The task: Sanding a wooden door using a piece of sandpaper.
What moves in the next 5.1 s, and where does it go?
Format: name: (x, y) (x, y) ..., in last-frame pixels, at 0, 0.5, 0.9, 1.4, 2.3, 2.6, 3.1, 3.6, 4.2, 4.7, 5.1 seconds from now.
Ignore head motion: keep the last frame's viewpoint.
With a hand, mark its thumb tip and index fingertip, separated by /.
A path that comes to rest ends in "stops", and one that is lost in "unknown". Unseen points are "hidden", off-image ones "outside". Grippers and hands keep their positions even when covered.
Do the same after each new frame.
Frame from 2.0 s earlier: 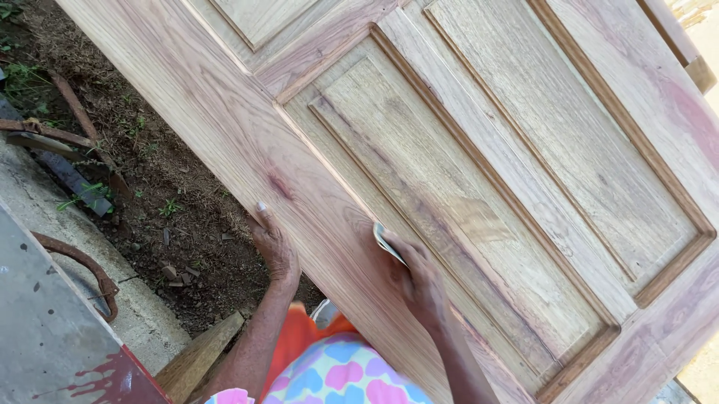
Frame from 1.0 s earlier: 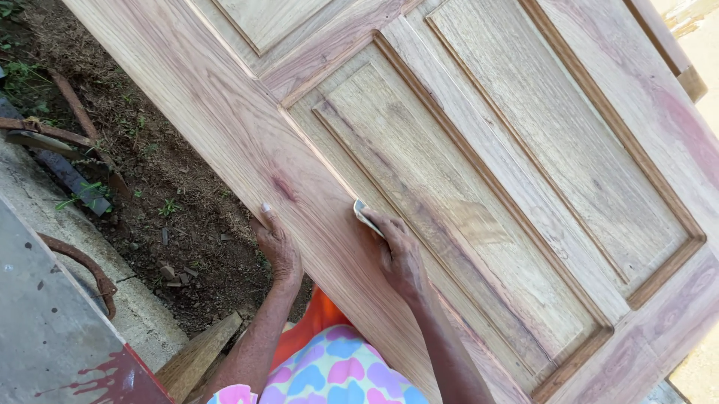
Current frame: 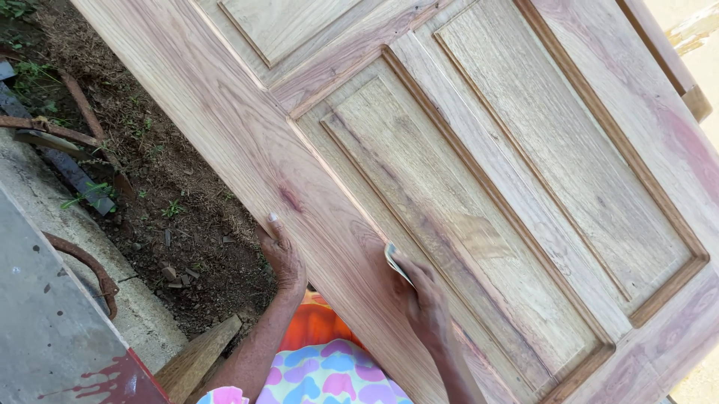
folded piece of sandpaper: (398, 264) (361, 212) (435, 300) (338, 199) (335, 198) (298, 146) (397, 269) (495, 380) (401, 289) (482, 385) (439, 337)
left hand: (273, 217)/(270, 215) (275, 217)/(274, 218) (276, 216)/(274, 217) (275, 217)/(273, 218) (277, 218)/(272, 219) (276, 215)/(273, 217) (276, 218)/(275, 216) (293, 247)/(286, 244) (309, 260)/(302, 260) (326, 254)/(303, 259) (329, 258)/(299, 259)
right hand: (404, 286)/(397, 257) (374, 235)/(363, 207) (443, 324)/(436, 294) (358, 226)/(342, 192) (357, 226)/(337, 187) (318, 169)/(297, 136) (410, 296)/(398, 261) (503, 403)/(497, 372) (399, 304)/(402, 280) outside/(484, 381) (454, 360)/(443, 332)

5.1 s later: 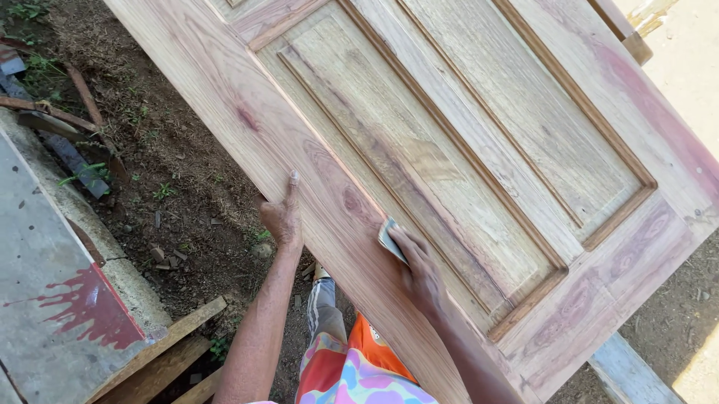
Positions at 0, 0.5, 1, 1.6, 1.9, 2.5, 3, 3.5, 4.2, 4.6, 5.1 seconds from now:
folded piece of sandpaper: (392, 240) (338, 181) (392, 238) (368, 210) (366, 204) (346, 180) (454, 301) (367, 206) (458, 310) (409, 261) (397, 234)
left hand: (294, 177)/(272, 190) (294, 178)/(270, 192) (292, 175)/(268, 189) (296, 175)/(272, 188) (292, 175)/(270, 187) (299, 177)/(288, 194) (295, 171)/(273, 186) (295, 171)/(273, 185) (297, 168)/(276, 182) stops
right hand: (409, 267)/(393, 231) (347, 198)/(339, 171) (399, 255)/(391, 230) (376, 229)/(365, 200) (374, 222)/(364, 198) (352, 198)/(343, 170) (467, 329)/(452, 289) (379, 227)/(368, 196) (476, 338)/(462, 300) (418, 284)/(406, 253) (410, 253)/(400, 222)

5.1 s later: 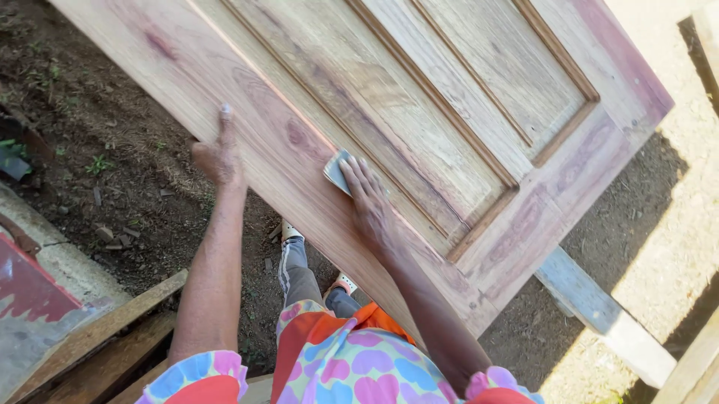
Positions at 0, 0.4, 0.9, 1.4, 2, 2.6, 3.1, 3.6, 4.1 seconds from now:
folded piece of sandpaper: (344, 174) (410, 253) (327, 164) (373, 205) (358, 190) (349, 182) (340, 173) (394, 219) (355, 180)
right hand: (359, 194)/(345, 160) (419, 273)/(406, 243) (342, 188)/(325, 152) (389, 228)/(378, 196) (368, 211)/(357, 179) (365, 207)/(352, 171) (359, 194)/(343, 161) (415, 250)/(399, 211) (372, 206)/(358, 170)

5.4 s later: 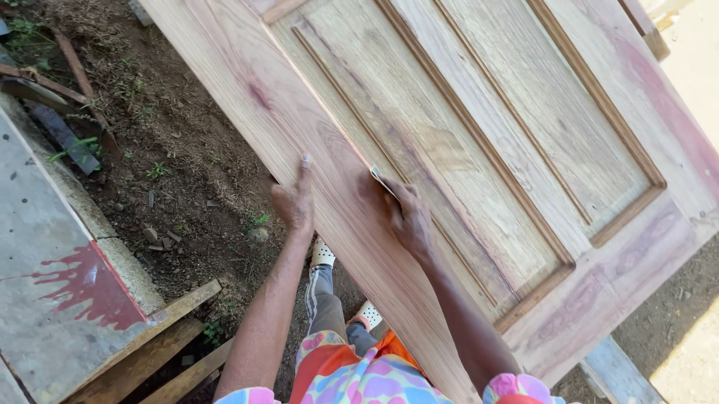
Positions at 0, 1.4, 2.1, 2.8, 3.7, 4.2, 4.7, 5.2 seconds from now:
folded piece of sandpaper: (384, 183) (443, 260) (340, 118) (292, 46) (451, 272) (354, 143) (428, 257) (421, 287)
right hand: (390, 197)/(382, 175) (450, 275)/(450, 266) (344, 127)/(348, 123) (296, 52)/(304, 56) (458, 287)/(455, 272) (363, 156)/(359, 142) (444, 286)/(431, 253) (431, 310)/(427, 278)

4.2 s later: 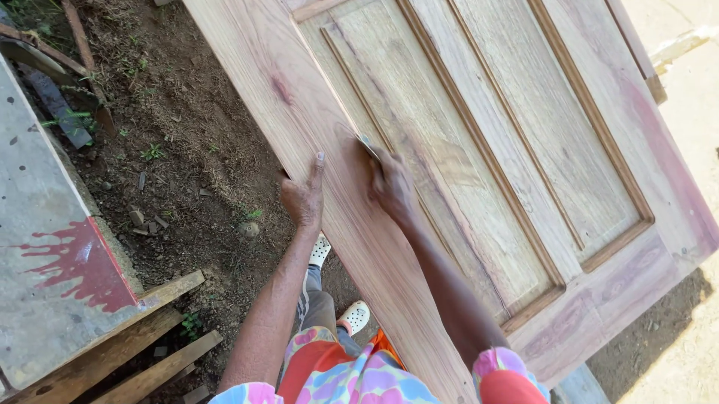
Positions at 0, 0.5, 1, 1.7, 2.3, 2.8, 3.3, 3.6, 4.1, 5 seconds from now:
folded piece of sandpaper: (368, 149) (431, 267) (422, 296) outside (406, 267) (448, 382) (422, 340) (387, 294) (450, 392) (368, 271)
left hand: (322, 159)/(294, 170) (324, 155)/(295, 166) (316, 153)/(295, 165) (304, 151)/(290, 159) (305, 153)/(291, 164) (302, 145)/(287, 151) (298, 143)/(292, 158) (298, 144)/(290, 158) (285, 141)/(295, 147) (320, 222)/(321, 207)
right hand: (376, 163)/(373, 148) (444, 297)/(435, 263) (429, 319)/(429, 288) outside/(494, 394) (388, 284)/(396, 253) outside/(428, 377) (400, 364)/(399, 334) (369, 318)/(360, 291) outside/(430, 384) (348, 286)/(347, 259)

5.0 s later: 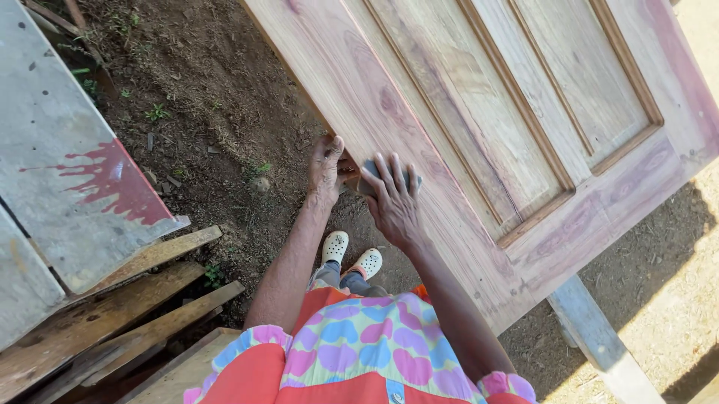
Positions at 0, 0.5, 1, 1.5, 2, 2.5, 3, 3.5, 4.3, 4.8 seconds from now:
folded piece of sandpaper: (385, 180) (428, 249) (385, 192) (325, 116) (296, 60) (324, 116) (351, 154) (294, 71) (289, 62) (352, 160)
left hand: (336, 139)/(335, 133) (332, 156)/(335, 153) (150, 189)/(112, 181) (126, 200)/(85, 195) (133, 199)/(94, 194) (131, 199)/(93, 196) (136, 198)/(100, 195) (136, 199)/(99, 193) (133, 198)/(92, 189) (141, 200)/(102, 192)
right hand: (366, 197)/(365, 168) (411, 270)/(415, 243) (373, 210)/(372, 182) (321, 136)/(314, 104) (292, 82)/(279, 49) (322, 138)/(313, 105) (348, 171)/(347, 134) (298, 91)/(286, 49) (286, 76)/(280, 33) (352, 177)/(348, 141)

